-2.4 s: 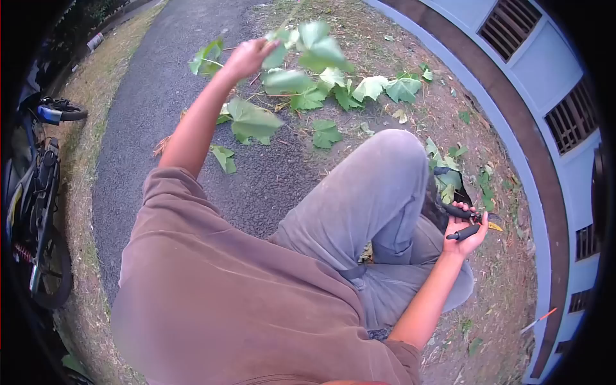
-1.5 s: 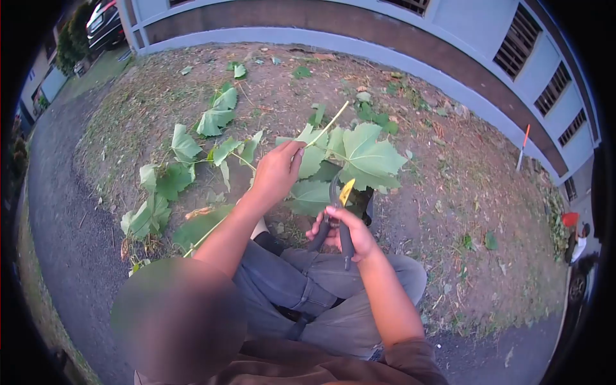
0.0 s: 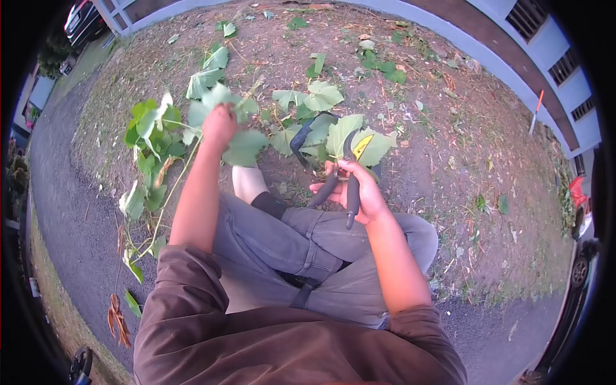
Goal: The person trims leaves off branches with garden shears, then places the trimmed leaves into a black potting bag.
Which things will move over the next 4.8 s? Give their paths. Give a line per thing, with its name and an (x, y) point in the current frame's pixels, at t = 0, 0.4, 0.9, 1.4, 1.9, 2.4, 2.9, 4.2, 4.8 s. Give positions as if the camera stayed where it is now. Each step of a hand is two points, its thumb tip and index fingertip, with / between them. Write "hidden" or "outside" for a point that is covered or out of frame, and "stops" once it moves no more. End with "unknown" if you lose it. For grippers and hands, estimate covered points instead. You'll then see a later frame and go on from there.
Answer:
garden shears with yellow blade: (346, 171) (397, 170) (364, 182) (384, 173) (391, 176) (385, 179) (384, 179) (372, 176) (373, 183)
black potting bag: (332, 149) (332, 149) (345, 159) (356, 170) (358, 168) (353, 168) (350, 168) stops
long green leafy vine: (183, 164) (186, 176) stops
sprig of large green leaves: (359, 141) (361, 139) (338, 143) (358, 157) (368, 166) (368, 166) (368, 166) hidden hidden
left hand: (233, 112)/(232, 105) (349, 169)/(363, 157) (340, 182)/(342, 177) (368, 187)/(368, 179) (333, 194)/(337, 185) (347, 166)/(349, 166) (350, 154)/(352, 154) (335, 144)/(334, 142) (329, 131)/(328, 128)
right hand: (345, 160)/(332, 170) (390, 171)/(382, 164) (361, 190)/(371, 177) (376, 178)/(380, 177) (384, 180)/(390, 185) (381, 186)/(389, 187) (380, 184)/(389, 187) (360, 192)/(372, 181) (366, 192)/(387, 174)

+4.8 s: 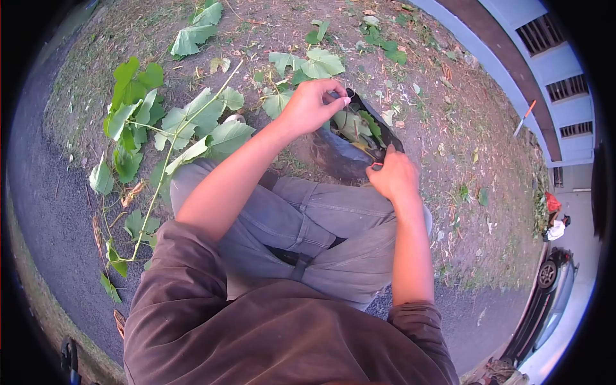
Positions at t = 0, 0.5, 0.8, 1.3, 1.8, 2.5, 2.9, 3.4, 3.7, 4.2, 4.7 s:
garden shears with yellow blade: (379, 162) (388, 166) (368, 150) (364, 148) (357, 154) (355, 153) (352, 153) (384, 153) (389, 153) (343, 165) (343, 166)
black potting bag: (353, 138) (353, 135) (358, 133) (358, 133) (358, 133) (358, 133) (358, 133) (358, 133) (353, 129) (350, 124) (342, 125)
short thin twig: hidden (311, 60) (317, 66) (351, 118) (350, 111) (352, 107) (356, 130) hidden hidden hidden hidden
left hand: (346, 102)/(343, 99) (302, 56)/(306, 56) (303, 61)/(302, 60) (327, 107)/(323, 106) (323, 99)/(320, 99) (337, 105)/(337, 103) (351, 127)/(351, 122) (349, 125)/(351, 113) (353, 118)/(349, 118) (342, 95)/(343, 90) (338, 74)/(336, 71)
right hand: (372, 170)/(393, 154) (377, 171)/(393, 151) (357, 154)/(344, 143) (360, 141)/(343, 141) (354, 146)/(338, 146) (350, 144)/(340, 148) (340, 149)/(337, 151) (389, 141)/(371, 136) (400, 143)/(381, 137) (344, 152)/(323, 157) (348, 153)/(326, 157)

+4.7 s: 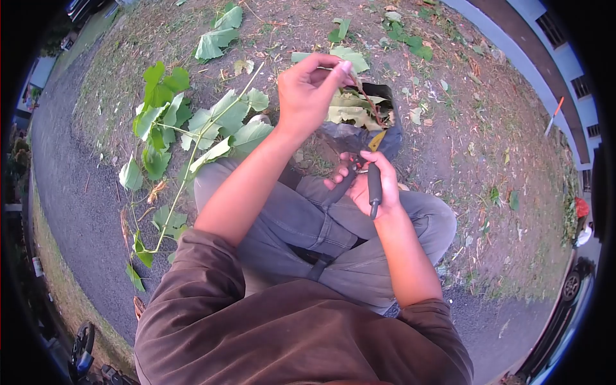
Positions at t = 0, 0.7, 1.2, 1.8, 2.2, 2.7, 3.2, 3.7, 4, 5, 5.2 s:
garden shears with yellow blade: (362, 166) (399, 157) (395, 149) (377, 142) (372, 146) (379, 153) (360, 155) (368, 152) stops
reddish-brown bare twig: (364, 93) (344, 90) (350, 81) (357, 86) (358, 88) (351, 91) (358, 87) (345, 87) (336, 89) (334, 97) (334, 96)
left hand: (348, 71)/(347, 67) (304, 63)/(304, 67) (302, 62)/(305, 66) (314, 68)/(319, 72) (313, 65)/(316, 67) (298, 67)/(299, 72) (305, 63)/(308, 67) (281, 55)/(287, 56) (277, 53)/(285, 54) (290, 63)/(293, 67) (289, 63)/(292, 66)
right hand: (367, 152)/(344, 156) (392, 159)/(383, 157) (401, 140)/(371, 149) (388, 133)/(357, 129) (376, 130)/(363, 135) (374, 142)/(368, 143) (364, 151)/(340, 144) (375, 153)/(348, 136) (361, 148)/(344, 140) (364, 153)/(342, 139) (362, 155)/(346, 147)

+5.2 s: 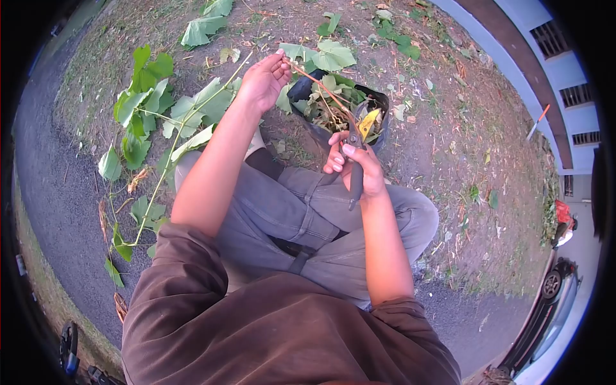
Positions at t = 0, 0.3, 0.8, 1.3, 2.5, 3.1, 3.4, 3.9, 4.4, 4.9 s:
garden shears with yellow blade: (353, 144) (356, 143) (347, 145) (427, 148) (395, 158) (333, 213) (373, 194) (344, 151) (336, 151) (362, 142)
reddish-brown bare twig: (322, 88) (318, 68) (372, 90) (378, 46) (414, 143) (318, 190) hidden hidden hidden hidden
reddish branch with wilted leaves: hidden hidden hidden hidden (360, 101) (349, 93) (353, 85) (357, 87) (335, 63) (342, 87)
left hand: (279, 52)/(282, 55) (268, 51)/(272, 52) (316, 71)/(318, 76) (311, 65)/(313, 66) (344, 95)/(349, 94) (337, 74)/(338, 77) (339, 76)/(344, 77) (338, 71)/(346, 67) (275, 33)/(289, 30) (295, 47)/(305, 49)
right hand: (349, 146)/(332, 138) (347, 141)/(334, 132) (350, 146)/(322, 136) (435, 158)/(409, 121) (383, 159)/(376, 140) (327, 229)/(315, 217) (372, 210)/(341, 183) (358, 131)/(328, 126) (337, 162)/(311, 142) (363, 138)/(346, 133)

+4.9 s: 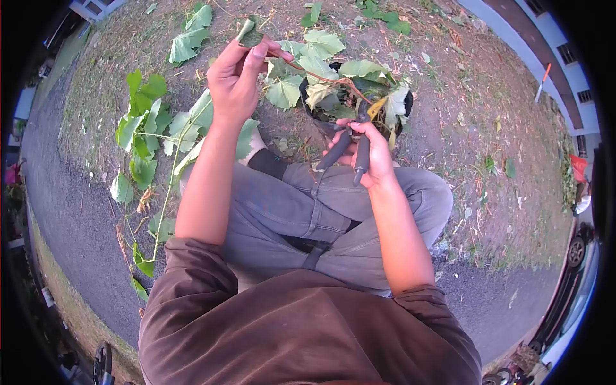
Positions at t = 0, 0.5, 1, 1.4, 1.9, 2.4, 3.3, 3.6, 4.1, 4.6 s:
garden shears with yellow blade: (357, 127) (351, 134) (343, 133) (349, 128) (347, 128) (354, 126) (336, 132) (354, 126) (347, 129) (349, 129)
reddish branch with wilted leaves: (318, 75) (310, 72) (317, 71) (319, 84) (318, 77) (326, 88) (319, 81) (339, 90) (330, 83) (337, 98)
left hand: (260, 46)/(272, 45) (252, 41)/(266, 42) (244, 42)/(257, 41) (279, 51)/(289, 55) (271, 51)/(284, 53) (292, 58)/(302, 62) (288, 56)/(299, 58) (324, 79)/(331, 80) (313, 73)/(315, 72) (341, 100)/(343, 96)
right hand: (356, 123)/(339, 121) (348, 128)/(336, 130) (341, 134)/(324, 124) (346, 128)/(331, 121) (342, 127)/(330, 125) (349, 124)/(334, 115) (332, 132)/(317, 127) (349, 121)/(335, 122) (345, 123)/(331, 125) (344, 122)/(332, 125)

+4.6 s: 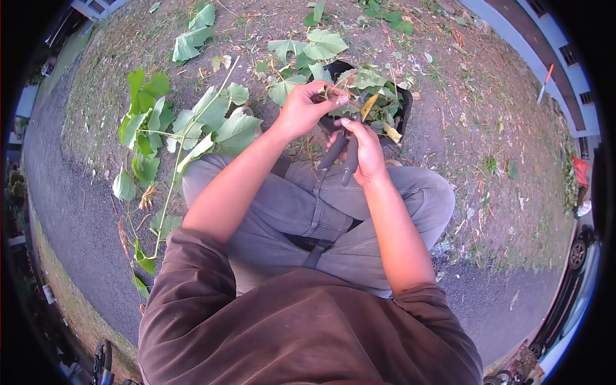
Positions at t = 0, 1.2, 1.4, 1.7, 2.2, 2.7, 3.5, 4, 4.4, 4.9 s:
garden shears with yellow blade: (351, 127) (351, 128) (354, 131) (353, 128) (344, 129) (321, 147) (341, 130) (341, 130) (345, 129) (349, 128)
reddish branch with wilted leaves: (340, 96) (343, 105) (347, 105) (344, 110) (329, 73) (319, 69) (345, 99) (348, 98) (347, 101) (350, 107)
left hand: (344, 99)/(345, 95) (340, 104)/(343, 95) (340, 102)/(345, 92) (344, 101)/(348, 97) (326, 79)/(328, 71) (313, 73)/(316, 62) (340, 102)/(345, 95) (340, 101)/(341, 93) (340, 107)/(339, 100) (340, 107)/(341, 100)
right hand: (347, 120)/(335, 123) (344, 121)/(337, 127) (345, 121)/(340, 127) (344, 125)/(336, 124) (339, 125)/(327, 128) (313, 144)/(302, 150) (337, 126)/(324, 127) (334, 128)/(325, 131) (335, 127)/(326, 127) (339, 124)/(333, 130)

